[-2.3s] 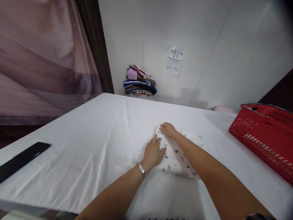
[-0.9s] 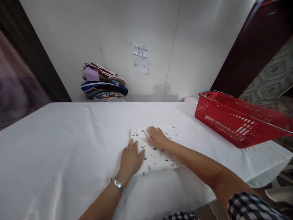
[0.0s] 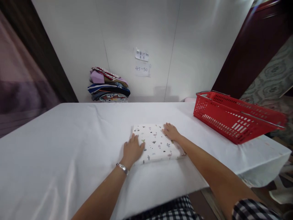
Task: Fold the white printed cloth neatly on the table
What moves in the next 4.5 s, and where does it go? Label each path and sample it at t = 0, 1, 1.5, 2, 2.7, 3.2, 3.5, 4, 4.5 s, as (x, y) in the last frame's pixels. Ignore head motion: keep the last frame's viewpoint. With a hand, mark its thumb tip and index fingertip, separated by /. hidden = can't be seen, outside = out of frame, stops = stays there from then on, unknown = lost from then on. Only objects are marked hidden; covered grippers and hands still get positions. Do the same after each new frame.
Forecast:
white printed cloth: (156, 142) (159, 144) (163, 142) (162, 141) (161, 141) (160, 140) (160, 140) (163, 138) (163, 133)
left hand: (143, 142)/(138, 136) (144, 151)/(139, 142) (137, 140)/(138, 134) (138, 133)/(136, 132) (135, 133)/(135, 135) (134, 132)/(135, 130) (131, 131)/(134, 128) (146, 138)/(147, 142) (152, 148)/(154, 143)
right hand: (163, 130)/(163, 126) (181, 135)/(182, 128) (152, 170)/(149, 155) (153, 171)/(148, 159) (153, 173)/(146, 166) (150, 176)/(143, 168) (151, 173)/(144, 168) (168, 162)/(161, 163) (173, 155)/(168, 149)

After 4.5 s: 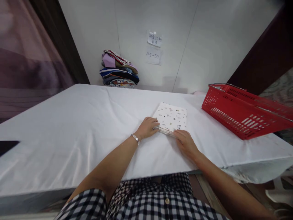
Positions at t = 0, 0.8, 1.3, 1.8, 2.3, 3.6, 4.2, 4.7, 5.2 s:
left hand: (158, 130)/(160, 126) (158, 128)/(160, 127) (158, 127)/(159, 127) (158, 126)/(159, 127) (155, 126)/(157, 126) (160, 125)/(159, 120) stops
right hand: (177, 138)/(172, 133) (171, 132)/(168, 130) (171, 132)/(169, 131) (171, 131)/(169, 131) (170, 133)/(168, 131) (170, 120)/(172, 115) (161, 110)/(163, 106) (156, 108)/(158, 105) (161, 107)/(163, 104)

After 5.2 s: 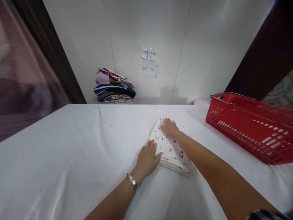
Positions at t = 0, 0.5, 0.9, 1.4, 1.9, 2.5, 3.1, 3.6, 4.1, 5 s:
left hand: (160, 154)/(157, 144) (160, 153)/(157, 143) (160, 153)/(158, 144) (168, 160)/(164, 150) (174, 172)/(173, 157) (174, 171)/(173, 159) (173, 170)/(172, 158) (174, 171)/(172, 160) (171, 168)/(172, 160) (171, 168)/(172, 160)
right hand: (160, 126)/(162, 121) (170, 127)/(172, 123) (181, 128)/(183, 124) (188, 139)/(192, 130) (164, 131)/(164, 124) (159, 130)/(158, 128) (158, 124)/(157, 123) (157, 118)/(159, 122) (155, 118)/(160, 122) (156, 124)/(157, 122)

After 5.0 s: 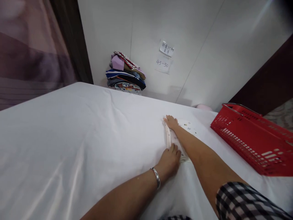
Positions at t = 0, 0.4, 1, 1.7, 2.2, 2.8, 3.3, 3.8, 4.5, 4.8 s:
white printed cloth: (180, 139) (180, 139) (184, 138) (185, 141) (185, 144) (187, 148) stops
left hand: (178, 161)/(180, 154) (180, 162)/(180, 154) (170, 145)/(168, 139) (175, 147)/(169, 144) (171, 147)/(165, 143) (168, 141)/(164, 148) (167, 143)/(163, 151) (167, 152)/(162, 156) (164, 154)/(163, 157) (165, 154)/(164, 157)
right hand: (165, 119)/(165, 117) (173, 133)/(172, 129) (201, 150)/(205, 144) (202, 158)/(204, 151) (196, 162)/(194, 152) (170, 159)/(169, 150) (171, 159)/(169, 152) (169, 159)/(168, 152) (168, 157)/(166, 154) (165, 159)/(165, 152)

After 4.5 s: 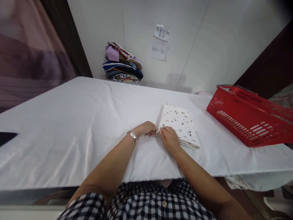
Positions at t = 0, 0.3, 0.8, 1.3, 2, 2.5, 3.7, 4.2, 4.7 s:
left hand: (157, 130)/(156, 133) (158, 130)/(156, 132) (160, 130)/(154, 134) (160, 131)/(157, 132) (158, 127)/(158, 130) (162, 133)/(161, 133) (161, 131)/(156, 123) (162, 128)/(157, 123) (160, 128)/(155, 123)
right hand: (160, 132)/(159, 131) (158, 134)/(159, 130) (165, 131)/(163, 131) (166, 131)/(164, 127) (166, 131)/(164, 125) (168, 131)/(164, 124) (165, 131)/(160, 126) (162, 137)/(159, 124) (191, 151)/(190, 141)

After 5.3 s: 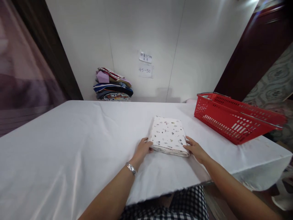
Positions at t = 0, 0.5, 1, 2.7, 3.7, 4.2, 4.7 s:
white printed cloth: (168, 135) (172, 137) (171, 137) (166, 125) (148, 130) stops
left hand: (153, 143)/(150, 139) (162, 153)/(159, 148) (161, 155)/(159, 148) unknown
right hand: (185, 143)/(186, 135) (181, 136)/(179, 129) (171, 133)/(172, 127) (166, 107)/(166, 104) (173, 131)/(171, 132) (169, 131)/(167, 130) (169, 134)/(166, 133)

